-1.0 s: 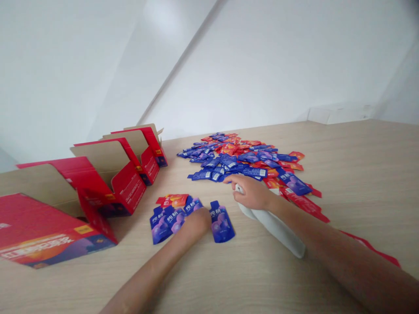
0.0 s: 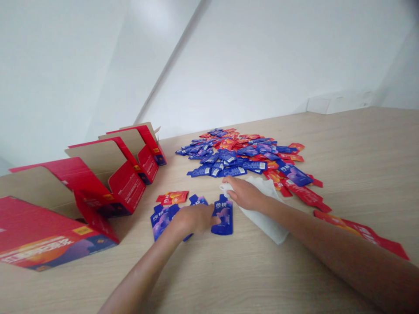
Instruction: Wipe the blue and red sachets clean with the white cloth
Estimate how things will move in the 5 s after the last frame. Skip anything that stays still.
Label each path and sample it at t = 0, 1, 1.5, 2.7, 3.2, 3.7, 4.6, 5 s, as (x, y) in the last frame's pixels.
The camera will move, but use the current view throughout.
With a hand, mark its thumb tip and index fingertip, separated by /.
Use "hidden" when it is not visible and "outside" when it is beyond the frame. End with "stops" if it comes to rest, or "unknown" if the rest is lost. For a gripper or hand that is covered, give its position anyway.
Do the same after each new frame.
white cloth: (265, 212) (261, 214) (260, 215) (263, 210) (263, 211) (262, 211) (261, 221) (261, 222)
left hand: (219, 221)/(215, 212) (241, 263)/(236, 223) (236, 253)/(234, 221) (233, 250)/(234, 223) (231, 245)/(234, 223) (231, 246)/(234, 223) (233, 242)/(233, 222) (232, 241)/(233, 221)
right hand: (230, 192)/(224, 183) (228, 207)/(224, 210) (227, 210)/(222, 214) (230, 202)/(225, 205) (229, 204)/(223, 206) (228, 205)/(223, 208) (225, 214)/(220, 217) (224, 214)/(218, 217)

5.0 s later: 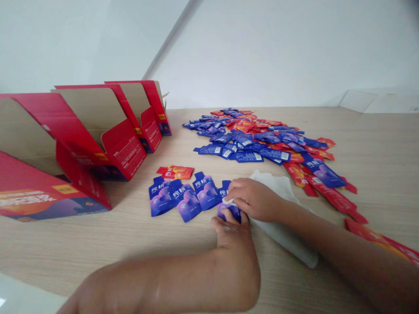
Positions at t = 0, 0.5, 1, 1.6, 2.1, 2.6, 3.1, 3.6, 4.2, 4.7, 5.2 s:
white cloth: (282, 220) (280, 218) (280, 211) (279, 214) (278, 214) (278, 215) (280, 212) (279, 212) (278, 218) (278, 210) (286, 208)
blue sachet: (229, 202) (229, 202) (228, 202) (227, 202) (227, 201) (227, 201) (226, 202) (225, 202) (226, 203) (225, 201) (210, 185)
left hand: (238, 231)/(241, 210) (239, 232)/(241, 212) (236, 233)/(241, 211) (238, 233)/(241, 211) (238, 229)/(240, 210) (239, 229)/(241, 209) (238, 232)/(239, 211) (238, 231)/(239, 211) (238, 228)/(238, 212) (238, 235)/(239, 210) (237, 236)/(221, 191)
right hand: (235, 201)/(227, 203) (235, 199)/(227, 201) (238, 194)/(230, 195) (236, 196)/(228, 199) (237, 197)/(229, 197) (238, 196)/(230, 197) (238, 195)/(230, 197) (237, 195)/(229, 198) (232, 200)/(222, 202) (237, 187)/(230, 188) (258, 165)/(255, 161)

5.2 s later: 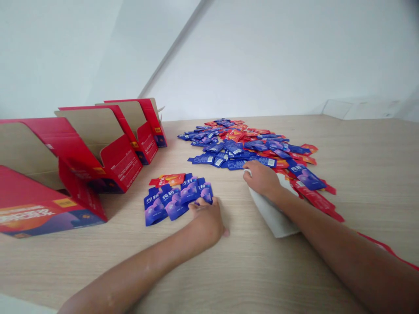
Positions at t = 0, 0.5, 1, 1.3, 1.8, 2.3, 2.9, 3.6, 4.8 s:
white cloth: (274, 211) (269, 194) (274, 216) (290, 240) (282, 204) (286, 204) (278, 212) (275, 206) (274, 209)
blue sachet: (237, 164) (236, 164) (233, 175) (236, 199) (236, 201) (234, 202) (229, 200) stops
right hand: (246, 172)/(244, 169) (239, 172)/(239, 161) (238, 178)/(241, 179) (244, 188)/(252, 195) (241, 196)/(231, 184) (238, 198)/(232, 193) (235, 195)/(229, 194) (238, 193)/(231, 194) (237, 194)/(227, 194)

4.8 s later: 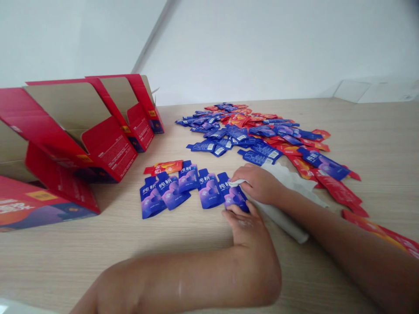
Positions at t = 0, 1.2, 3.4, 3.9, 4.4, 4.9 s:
white cloth: (285, 201) (286, 196) (287, 226) stops
blue sachet: (233, 194) (227, 184) (214, 183) stops
blue sachet: (253, 157) (253, 157) (234, 195) stops
left hand: (248, 221)/(247, 200) (232, 209)/(232, 191) unknown
right hand: (242, 184)/(231, 184) (258, 163)/(261, 153) (236, 187)/(230, 181) (240, 186)/(232, 184) (238, 189)/(232, 188) (236, 189)/(230, 187)

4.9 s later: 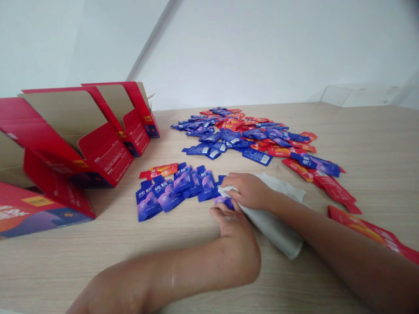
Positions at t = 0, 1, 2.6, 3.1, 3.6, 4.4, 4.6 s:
white cloth: (275, 222) (285, 195) (276, 225) (273, 220) (272, 221) (278, 212) (276, 216)
blue sachet: (225, 196) (220, 186) (214, 174) (211, 178) stops
blue sachet: (257, 156) (253, 155) (227, 192) (224, 186) (227, 189) (230, 193) (228, 193)
left hand: (233, 217)/(231, 201) (228, 210)/(223, 193) (215, 193)/(210, 189) unknown
right hand: (230, 191)/(224, 189) (260, 162)/(264, 153) (230, 183)/(227, 171) (229, 185)/(225, 185) (225, 192)/(220, 194) (234, 182)/(228, 182) (230, 189)/(224, 190)

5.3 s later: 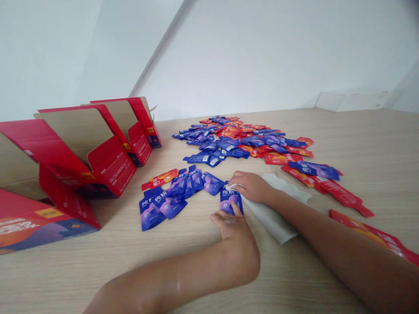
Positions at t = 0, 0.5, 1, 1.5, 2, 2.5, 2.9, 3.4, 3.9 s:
white cloth: (278, 215) (277, 214) (277, 215) (277, 214) (278, 215) (278, 214) (277, 215) (282, 206) (290, 205)
right hand: (233, 187)/(228, 188) (235, 188)/(230, 188) (235, 190)/(230, 190) (234, 186)/(230, 187) (235, 187)/(230, 188) (235, 187)/(230, 187) (233, 188)/(229, 188) (260, 159)/(268, 150) (266, 164)/(276, 158)

